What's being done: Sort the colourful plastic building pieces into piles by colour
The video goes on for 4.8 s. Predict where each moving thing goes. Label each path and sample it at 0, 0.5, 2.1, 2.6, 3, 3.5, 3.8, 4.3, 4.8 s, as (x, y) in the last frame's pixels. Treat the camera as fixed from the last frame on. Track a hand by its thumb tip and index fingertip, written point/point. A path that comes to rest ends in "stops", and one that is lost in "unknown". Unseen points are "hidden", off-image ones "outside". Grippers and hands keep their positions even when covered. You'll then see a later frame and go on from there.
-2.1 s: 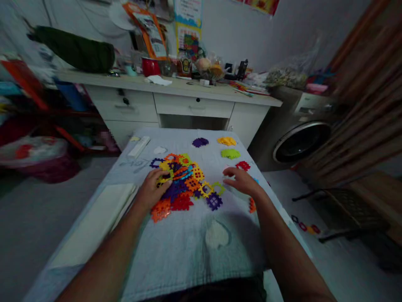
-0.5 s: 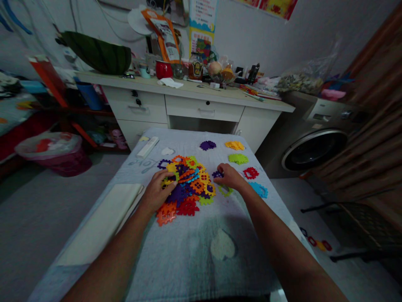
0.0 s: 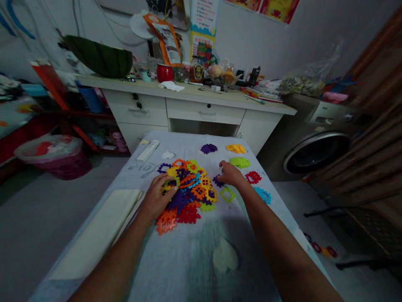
purple plastic piece: (218, 180) (215, 153) hidden hidden hidden hidden hidden hidden hidden
lime green frame piece: (227, 195) (227, 195) (233, 176) (235, 172) (238, 168) (241, 163) stops
left hand: (175, 187)/(174, 180) (175, 187)/(174, 181) (174, 186)/(173, 180) (174, 187)/(173, 180) (174, 187)/(174, 181) (171, 181)/(171, 175) (177, 174)/(171, 168) (178, 172)/(175, 168) (180, 175)/(173, 167)
right hand: (218, 179)/(219, 168) (214, 160)/(216, 153) (233, 173)/(231, 167) unknown

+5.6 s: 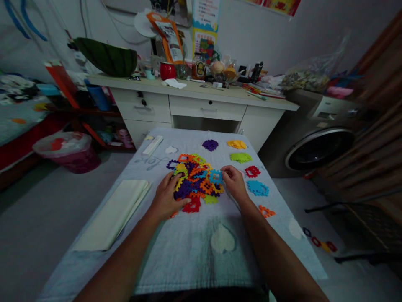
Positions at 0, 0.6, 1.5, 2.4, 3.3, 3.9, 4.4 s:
light blue square piece: (215, 176) (252, 187) hidden hidden hidden hidden hidden
yellow frame piece: (217, 190) (217, 190) (218, 186) (252, 171) (234, 143) (231, 143) hidden
left hand: (188, 199)/(182, 175) (185, 194)/(180, 177) (189, 215)/(183, 179) (187, 205)/(185, 179) (181, 187)/(178, 173) (179, 186)/(179, 173) (177, 183)/(177, 173)
right hand: (223, 173)/(222, 173) (256, 182)/(254, 184) (220, 189)/(219, 188) (256, 177)/(251, 173) (242, 145)/(237, 143) (236, 146)/(232, 143) (212, 166)/(210, 164)

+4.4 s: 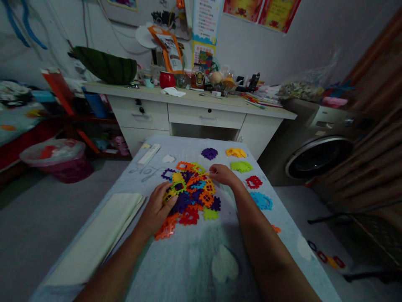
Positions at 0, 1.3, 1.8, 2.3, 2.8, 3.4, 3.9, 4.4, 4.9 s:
yellow plastic piece: (208, 179) hidden hidden (236, 150) hidden hidden hidden hidden hidden
orange triangle piece: hidden hidden (193, 180) (193, 180) (195, 179) (205, 169) (252, 206) (260, 224) (262, 228)

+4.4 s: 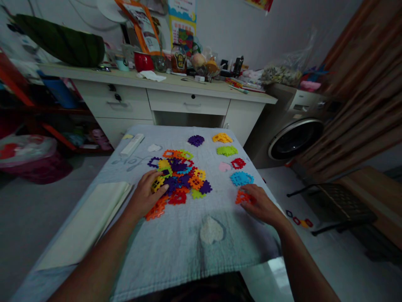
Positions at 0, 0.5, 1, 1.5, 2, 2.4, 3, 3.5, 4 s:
right hand: (243, 202)/(241, 191) (242, 201)/(238, 196) (239, 167)/(240, 162) (236, 183)/(238, 172) (240, 183)/(242, 171) (243, 200)/(243, 196) (235, 164)/(236, 156) (227, 156)/(231, 146) (226, 154)/(230, 145)

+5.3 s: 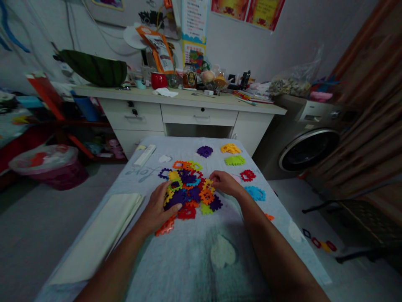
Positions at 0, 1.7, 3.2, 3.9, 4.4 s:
yellow lattice piece: (208, 183) (233, 148) hidden hidden hidden
yellow square piece: (174, 176) (174, 176) (174, 171) (230, 147) (229, 147)
left hand: (178, 203)/(172, 183) (176, 198)/(174, 185) (179, 204)/(170, 182) (178, 220)/(173, 190) (178, 216)/(174, 189)
right hand: (213, 186)/(210, 182) (235, 145)/(237, 146) (178, 167)/(176, 167) (237, 145)/(236, 143) (236, 149)/(233, 145)

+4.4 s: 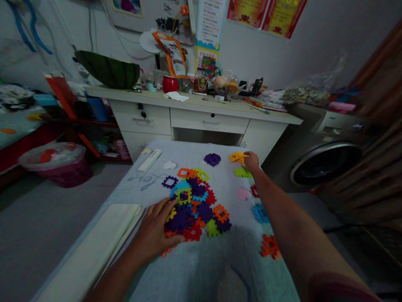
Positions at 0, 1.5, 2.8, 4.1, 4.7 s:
orange square frame piece: (184, 173) (187, 185) (290, 238) (289, 247) (289, 247)
orange lattice piece: (220, 213) (220, 213) (220, 213) (228, 213) (270, 247)
left hand: (181, 235)/(178, 201) (183, 229)/(176, 194) stops
right hand: (247, 159)/(243, 155) (185, 196)/(184, 177) (285, 236)/(284, 228) (230, 221)/(231, 211) (279, 255)/(270, 234)

